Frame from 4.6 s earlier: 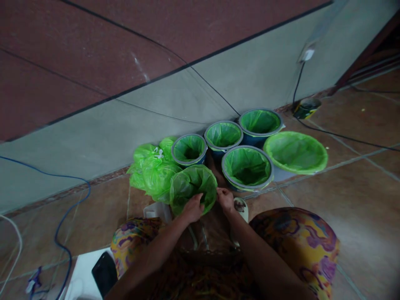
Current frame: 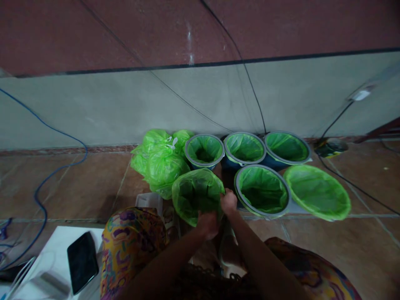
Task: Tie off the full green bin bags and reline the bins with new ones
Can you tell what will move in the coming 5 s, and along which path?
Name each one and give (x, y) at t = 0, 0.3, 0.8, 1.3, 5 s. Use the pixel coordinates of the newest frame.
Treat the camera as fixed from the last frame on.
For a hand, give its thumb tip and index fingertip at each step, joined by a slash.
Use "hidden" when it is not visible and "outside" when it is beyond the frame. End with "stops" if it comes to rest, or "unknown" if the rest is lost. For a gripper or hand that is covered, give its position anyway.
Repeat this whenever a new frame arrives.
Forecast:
small bin lined with a green bag: (198, 195) (197, 197) (198, 197) (198, 196) (232, 266)
right hand: (222, 194)/(223, 192) (223, 193)/(223, 193) (223, 194)/(223, 193) (219, 181)/(218, 178) unknown

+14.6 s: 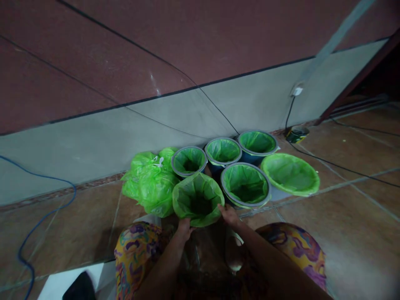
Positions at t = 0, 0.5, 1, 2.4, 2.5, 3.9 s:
left hand: (192, 217)/(192, 214) (187, 220)/(187, 224) (187, 218)/(186, 212) (210, 224)/(210, 226) (208, 224)/(208, 227) (211, 228)/(213, 231)
right hand: (220, 205)/(218, 208) (227, 200)/(223, 204) unknown

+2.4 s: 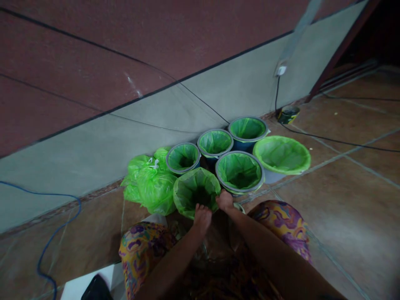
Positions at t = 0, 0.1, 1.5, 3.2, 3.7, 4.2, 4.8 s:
left hand: (209, 214)/(209, 217) (207, 215)/(208, 218) (210, 218)/(213, 221) (200, 215)/(203, 217) (192, 223)/(195, 207) (205, 219)/(207, 220) (184, 216)/(188, 211)
right hand: (219, 197)/(220, 195) (220, 197)/(221, 198) (222, 199)/(223, 201) (217, 196)/(217, 198) (220, 197)/(222, 199) (221, 203)/(218, 205) (217, 209)/(211, 208)

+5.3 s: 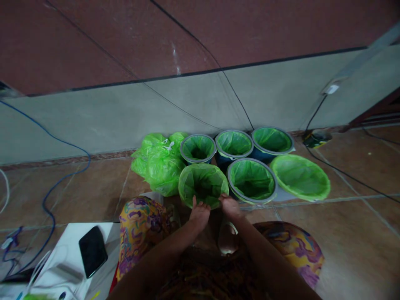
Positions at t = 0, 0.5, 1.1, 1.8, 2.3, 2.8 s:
left hand: (206, 212)/(208, 213) (195, 204)/(196, 208) (203, 209)/(206, 209) (191, 203)/(196, 197) (201, 209)/(202, 210) (187, 199)/(195, 191)

